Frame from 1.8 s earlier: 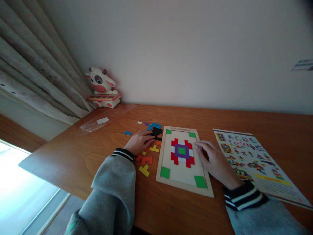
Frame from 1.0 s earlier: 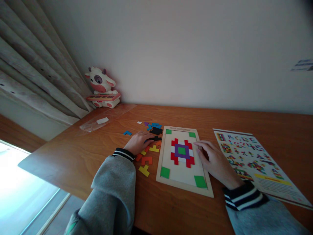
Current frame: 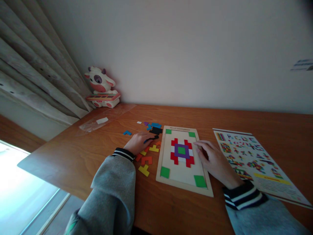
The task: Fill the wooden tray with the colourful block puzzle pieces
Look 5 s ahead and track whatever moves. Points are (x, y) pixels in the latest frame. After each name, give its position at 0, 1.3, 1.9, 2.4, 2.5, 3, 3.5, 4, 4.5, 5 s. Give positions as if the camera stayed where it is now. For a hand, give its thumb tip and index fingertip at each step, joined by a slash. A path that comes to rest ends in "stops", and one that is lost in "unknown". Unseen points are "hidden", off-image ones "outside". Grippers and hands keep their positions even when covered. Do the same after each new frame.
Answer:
orange L-shaped piece: (147, 160) (147, 160) (147, 160) (147, 160) (147, 160) (147, 160) (147, 160) (147, 160) (150, 165) (179, 191)
yellow T-shaped piece: (144, 170) (144, 170) (144, 170) (144, 170) (144, 170) (139, 179) (138, 175) (141, 174) stops
yellow T-shaped piece: hidden (130, 159) (125, 162) (128, 165) (128, 165) (129, 169) (128, 167) (128, 165) stops
left hand: (152, 140)/(155, 138) (138, 160)/(139, 141) (129, 165)/(131, 156) (130, 166)/(134, 161) (129, 167)/(134, 162) (131, 170)/(135, 164) (131, 168)/(136, 165) (140, 171)/(144, 163) (150, 168)/(150, 161) (172, 198)/(182, 194)
right hand: (198, 149)/(193, 144) (198, 150)/(194, 145) (198, 150)/(194, 144) (143, 193)/(137, 182) (141, 194)/(135, 184) (143, 196)/(134, 187) (140, 200)/(135, 185) (147, 197)/(140, 188) (155, 206)/(147, 197) (182, 194)/(180, 180)

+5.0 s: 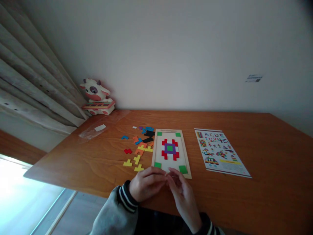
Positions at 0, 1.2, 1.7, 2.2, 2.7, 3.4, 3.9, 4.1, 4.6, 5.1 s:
orange L-shaped piece: (167, 176) (164, 188) (165, 184) (169, 165) (167, 161) (166, 160) stops
left hand: (163, 181)/(168, 177) (163, 194)/(166, 189) (166, 192)/(167, 188) (165, 172)/(169, 171) (165, 167)/(167, 166) (165, 163)/(166, 155) (165, 164)/(167, 157) (165, 164)/(167, 157) (150, 161)/(152, 153) (141, 156)/(140, 149)
right hand: (169, 178)/(168, 169) (167, 191)/(165, 186) (169, 188)/(163, 186) (174, 173)/(168, 169) (172, 170)/(166, 166) (170, 170)/(165, 165) (169, 171)/(166, 166) (169, 171)/(166, 166) (170, 172)/(166, 168) (173, 172)/(168, 170)

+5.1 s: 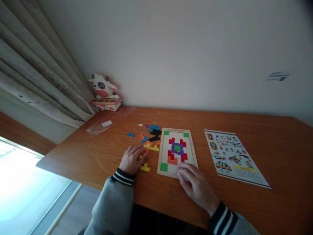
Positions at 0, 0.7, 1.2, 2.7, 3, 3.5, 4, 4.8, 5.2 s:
orange L-shaped piece: (172, 161) (172, 161) hidden hidden hidden (173, 161) (174, 164) (176, 170) (176, 170)
orange L-shaped piece: hidden (164, 162) (190, 172) (186, 165) (185, 164) (183, 162) (180, 164) (181, 172) (181, 172)
left hand: (147, 155)/(146, 148) (164, 168)/(165, 154) (186, 181)/(187, 168) (182, 178)/(183, 171) (182, 179)/(184, 169) (167, 168)/(171, 162) (170, 173)/(174, 167) (173, 169)/(177, 160) (174, 173)/(177, 164)
right hand: (182, 175)/(176, 173) (190, 170)/(186, 165) (192, 170)/(190, 165) (192, 178)/(185, 171) (193, 178)/(186, 171) (190, 176)/(184, 166) (185, 177)/(178, 168) (186, 170)/(181, 161) (186, 172)/(180, 165)

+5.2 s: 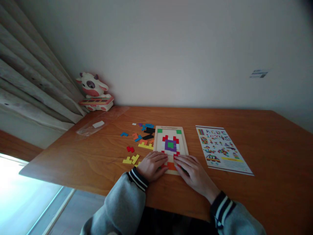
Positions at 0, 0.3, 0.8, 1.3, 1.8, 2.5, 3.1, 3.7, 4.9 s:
red Z-shaped piece: (163, 153) (164, 157) (164, 158) (165, 160) (165, 160) (165, 159) (164, 158) (164, 158) (165, 163)
red Z-shaped piece: (177, 155) (176, 159) (176, 160) (175, 165) (175, 165) (175, 165) hidden hidden (177, 164)
left hand: (168, 169)/(170, 160) (166, 168)/(170, 160) (165, 167)/(168, 164) (165, 169)/(168, 167) (165, 169)/(168, 167) (165, 169)/(168, 167) (167, 171)/(171, 165) (169, 173)/(173, 167) (166, 156)/(169, 151)
right hand: (178, 167)/(173, 161) (179, 168)/(173, 159) (180, 169)/(173, 161) (176, 168)/(169, 159) (175, 169)/(169, 161) (175, 168)/(169, 158) (178, 165)/(172, 159) (178, 167)/(173, 163) (175, 152)/(170, 150)

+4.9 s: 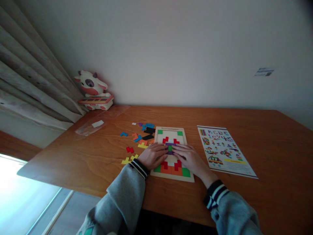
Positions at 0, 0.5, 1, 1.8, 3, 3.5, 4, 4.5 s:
purple and green square of pieces: (170, 148) (170, 152) (170, 152) (170, 154) (171, 155) stops
left hand: (166, 157)/(170, 152) (166, 161)/(170, 157) (166, 162)/(170, 157) (166, 163)/(169, 158) (166, 161)/(169, 157) (160, 159)/(166, 155) (157, 162)/(166, 156) (162, 151)/(167, 142)
right hand: (175, 154)/(170, 151) (177, 157)/(171, 155) (181, 160)/(172, 155) (182, 167)/(173, 161) (180, 161)/(173, 154) (184, 159)/(177, 153) (184, 163)/(176, 157) (183, 155)/(176, 147)

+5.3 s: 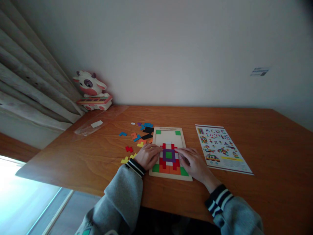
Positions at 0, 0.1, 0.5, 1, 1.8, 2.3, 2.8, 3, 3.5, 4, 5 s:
left hand: (158, 154)/(165, 150) (158, 155)/(165, 151) (158, 155)/(165, 152) (158, 155)/(165, 151) (157, 157)/(165, 154) (153, 161)/(162, 158) (153, 162)/(164, 158) (154, 162)/(164, 158) (155, 167)/(165, 162) (155, 179)/(167, 176) (151, 142)/(154, 137)
right hand: (181, 156)/(174, 150) (181, 155)/(174, 148) (174, 150)/(167, 143) (173, 154)/(168, 147) (180, 155)/(172, 149) (182, 161)/(175, 157) (182, 161)/(175, 158) (181, 162)/(175, 159) (180, 167)/(174, 162) (178, 177)/(172, 174) (189, 148)/(186, 143)

